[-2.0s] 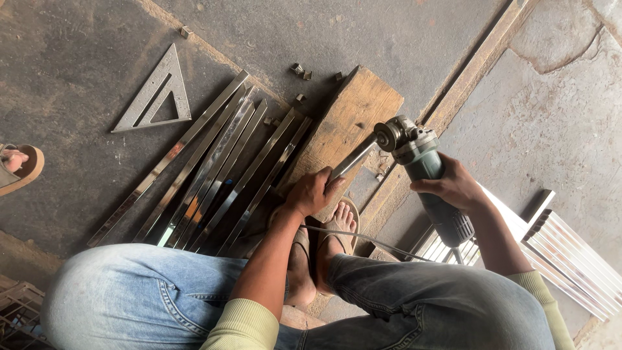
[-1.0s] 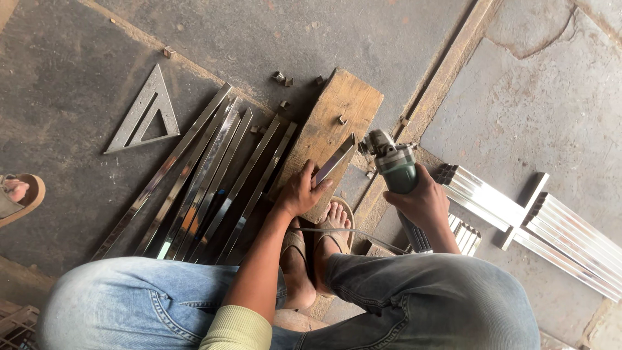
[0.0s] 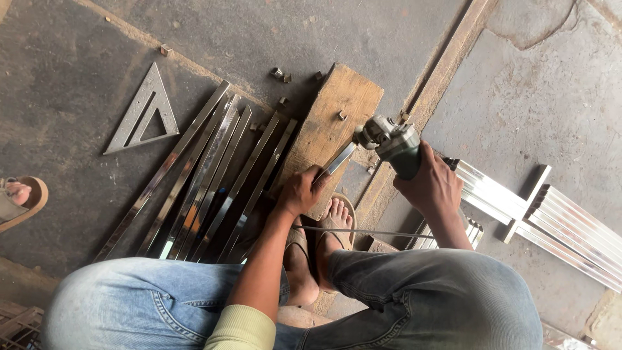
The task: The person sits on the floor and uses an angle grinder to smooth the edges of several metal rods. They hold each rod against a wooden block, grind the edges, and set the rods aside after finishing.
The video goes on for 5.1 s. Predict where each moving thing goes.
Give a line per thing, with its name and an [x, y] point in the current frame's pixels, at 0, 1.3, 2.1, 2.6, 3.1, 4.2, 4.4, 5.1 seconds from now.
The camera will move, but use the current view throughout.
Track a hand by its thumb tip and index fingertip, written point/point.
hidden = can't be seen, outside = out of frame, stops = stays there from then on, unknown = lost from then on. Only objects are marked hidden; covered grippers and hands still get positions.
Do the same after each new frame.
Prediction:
green angle grinder: [408, 165] [417, 165] [411, 175] [406, 176] [410, 178] [415, 177] [413, 174] [413, 171]

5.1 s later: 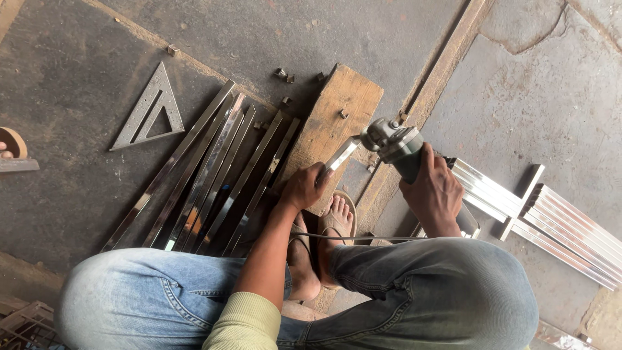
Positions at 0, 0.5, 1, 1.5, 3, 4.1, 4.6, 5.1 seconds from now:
green angle grinder: [413, 167] [418, 168] [413, 169] [412, 170] [419, 171] [396, 175] [397, 160] [395, 161]
left hand: [331, 171]/[324, 175] [330, 168]/[324, 177] [330, 169]/[325, 169] [327, 167]/[323, 175] [331, 170]/[325, 167] [318, 154]/[318, 171] stops
right hand: [408, 180]/[426, 143] [413, 182]/[434, 145] [411, 184]/[429, 143] [408, 185]/[429, 145] [414, 193]/[425, 159] [384, 191]/[400, 165] [392, 178]/[410, 140] [390, 182]/[408, 143]

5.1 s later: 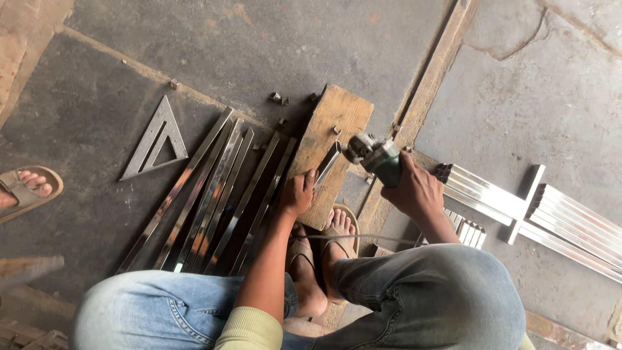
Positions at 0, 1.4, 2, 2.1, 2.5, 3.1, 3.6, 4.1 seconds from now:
green angle grinder: [391, 172] [464, 61] [410, 30] [389, 38] [331, 59] [220, 29] [223, 22] [227, 1]
shiny square metal rod: [304, 196] hidden hidden hidden hidden [265, 193] stops
left hand: [315, 169]/[316, 184] [416, 204]/[475, 154] [350, 260]/[365, 106] [324, 278]/[336, 101] [358, 150]/[318, 84] [241, 71]/[198, 49] [248, 47]/[213, 34] [257, 43]/[203, 6]
right hand: [387, 192]/[402, 154] [482, 32]/[441, 37] outside outside/[357, 11] [321, 59]/[312, 51] [363, 173]/[346, 111] [324, 169]/[312, 141] [294, 217]/[288, 199]

